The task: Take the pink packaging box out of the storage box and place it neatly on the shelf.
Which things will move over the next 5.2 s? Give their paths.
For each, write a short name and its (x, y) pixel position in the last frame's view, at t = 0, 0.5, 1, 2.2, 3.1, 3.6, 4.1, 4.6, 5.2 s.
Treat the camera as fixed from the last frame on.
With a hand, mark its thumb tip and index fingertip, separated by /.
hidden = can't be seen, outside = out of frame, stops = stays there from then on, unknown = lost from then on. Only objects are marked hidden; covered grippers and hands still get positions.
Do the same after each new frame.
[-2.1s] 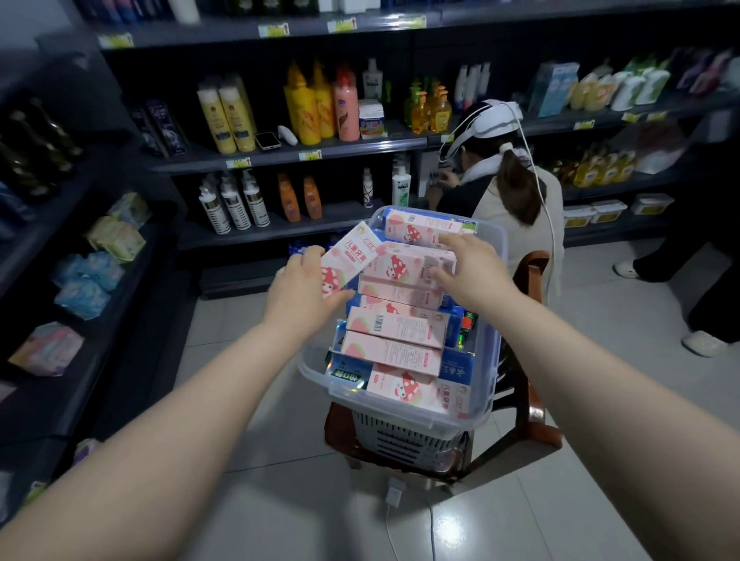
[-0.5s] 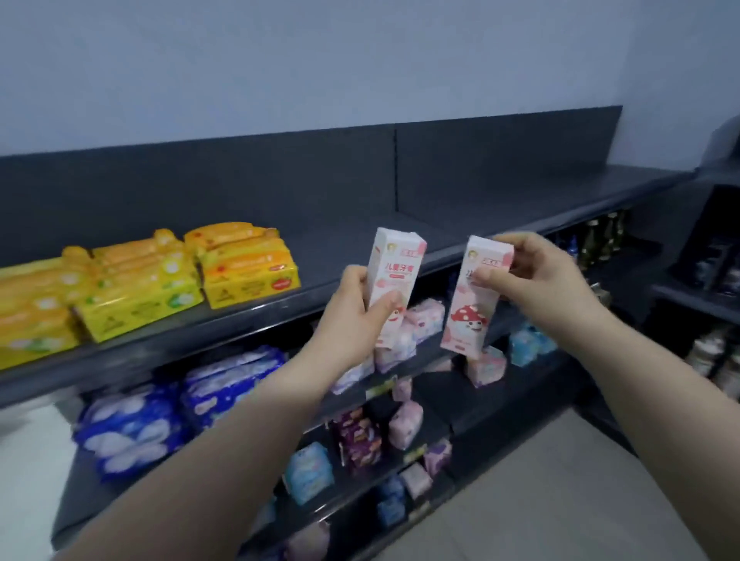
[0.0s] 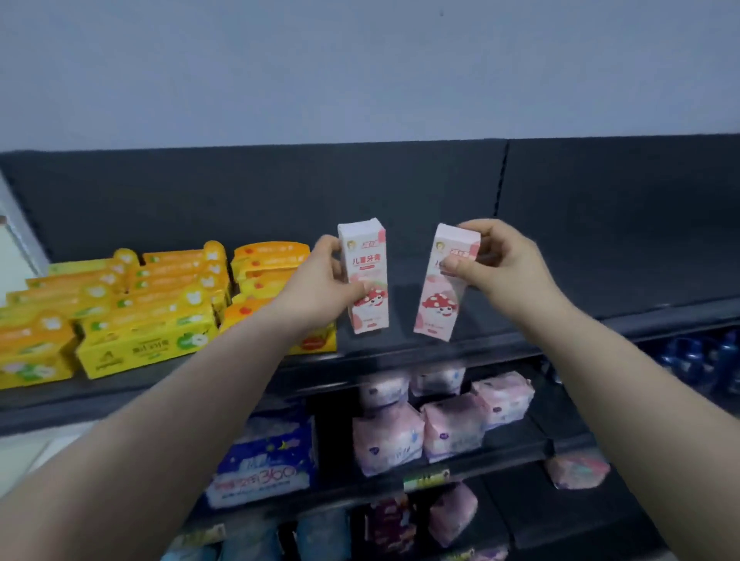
pink toothpaste box: (365, 276) (342, 258) (344, 251) (346, 229) stops
pink toothpaste box: (446, 282) (382, 260) (370, 250) (373, 229) stops
left hand: (372, 281)/(355, 254) (351, 247)/(339, 227) (351, 238)/(338, 220) (552, 407)/(562, 332) unknown
right hand: (443, 264)/(452, 235) (388, 237)/(394, 205) (384, 239)/(381, 219) (620, 433)/(646, 361) unknown

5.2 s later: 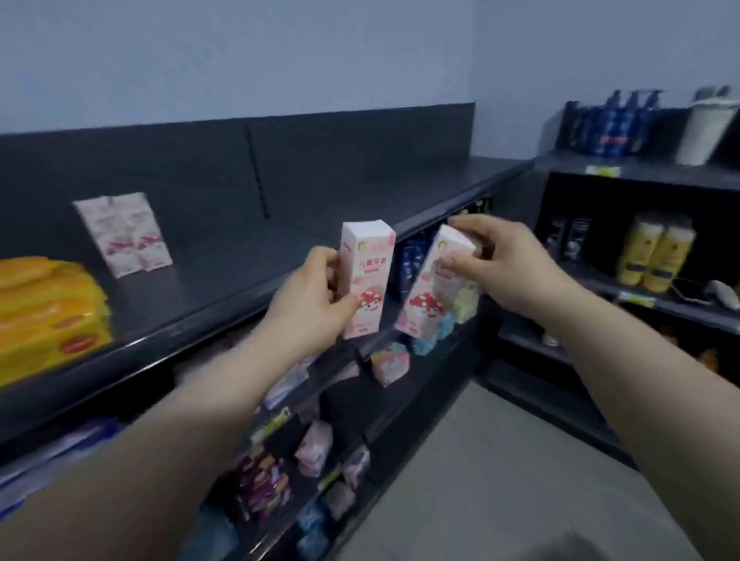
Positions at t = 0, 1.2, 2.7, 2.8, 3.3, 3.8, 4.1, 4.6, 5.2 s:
pink toothpaste box: (367, 279) (118, 251) hidden hidden hidden hidden hidden hidden hidden
pink toothpaste box: (435, 282) (160, 250) hidden hidden hidden hidden hidden hidden hidden
left hand: (362, 294)/(347, 263) (110, 250)/(83, 236) (648, 467)/(653, 391) outside outside outside outside outside outside
right hand: (437, 258)/(444, 220) (166, 236)/(153, 214) (704, 500)/(727, 428) outside unknown

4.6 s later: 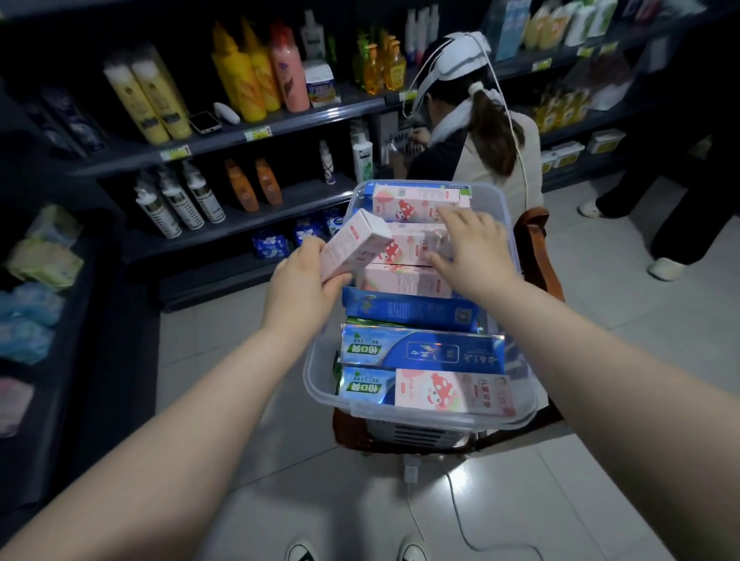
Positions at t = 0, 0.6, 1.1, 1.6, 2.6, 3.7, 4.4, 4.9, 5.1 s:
pink toothpaste box: (354, 245) (170, 276) outside hidden hidden hidden hidden hidden hidden
pink toothpaste box: (410, 244) (286, 215) outside hidden hidden hidden hidden hidden hidden
pink toothpaste box: (405, 280) (405, 280) (405, 280) (405, 280) (405, 280) (405, 280) (405, 280) (408, 262) (372, 219)
left hand: (345, 271)/(325, 253) (189, 288)/(152, 274) outside unknown
right hand: (427, 248)/(439, 204) (279, 208)/(275, 159) outside unknown

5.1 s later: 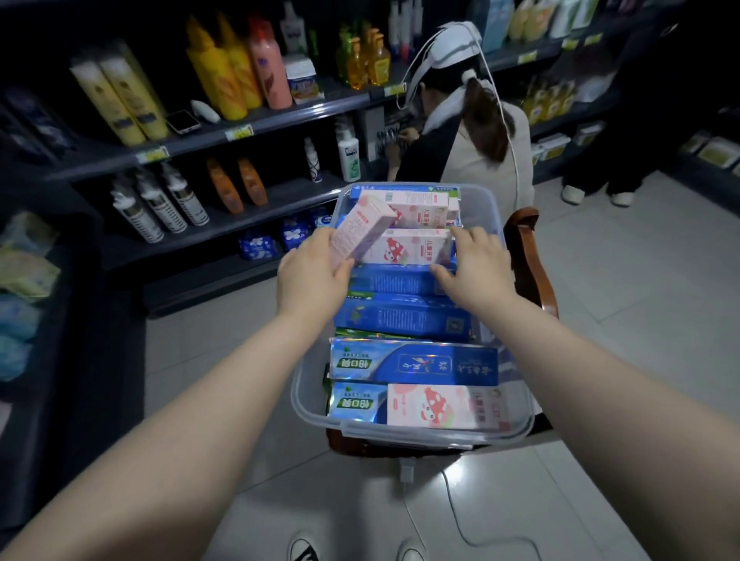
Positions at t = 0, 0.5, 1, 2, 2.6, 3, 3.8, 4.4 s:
pink toothpaste box: (360, 229) (312, 243) outside hidden hidden hidden hidden hidden
pink toothpaste box: (407, 246) (394, 245) (38, 304) hidden hidden hidden hidden hidden
left hand: (346, 256)/(335, 235) (312, 269)/(296, 252) outside unknown
right hand: (430, 263)/(452, 226) (412, 249)/(432, 227) outside unknown

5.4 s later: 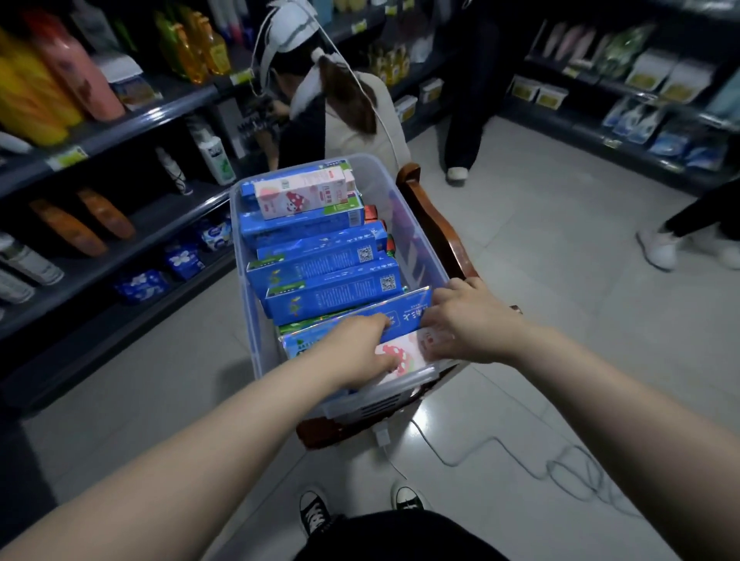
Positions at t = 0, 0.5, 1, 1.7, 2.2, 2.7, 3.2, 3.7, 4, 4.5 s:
pink toothpaste box: (407, 352) (405, 342) (249, 211) (123, 248) outside hidden hidden hidden hidden hidden
pink toothpaste box: (301, 193) (301, 193) (309, 187) (246, 208) outside hidden hidden hidden hidden hidden
left hand: (401, 353)/(387, 335) (406, 353)/(396, 326) (250, 225)/(226, 207) (138, 257)/(101, 238) outside unknown
right hand: (418, 346)/(411, 321) (425, 328)/(422, 302) (330, 204)/(332, 154) (242, 181)/(233, 155) outside unknown

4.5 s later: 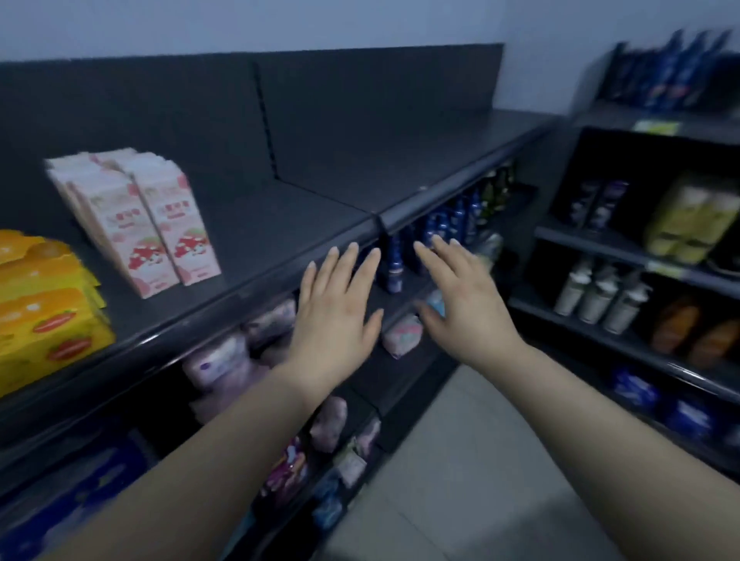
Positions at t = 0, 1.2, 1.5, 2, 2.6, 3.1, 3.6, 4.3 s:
pink toothpaste box: hidden outside outside outside outside outside (257, 261) (137, 253)
left hand: (376, 309)/(371, 252) outside outside outside outside outside (258, 289)/(232, 264) (165, 269)/(71, 212)

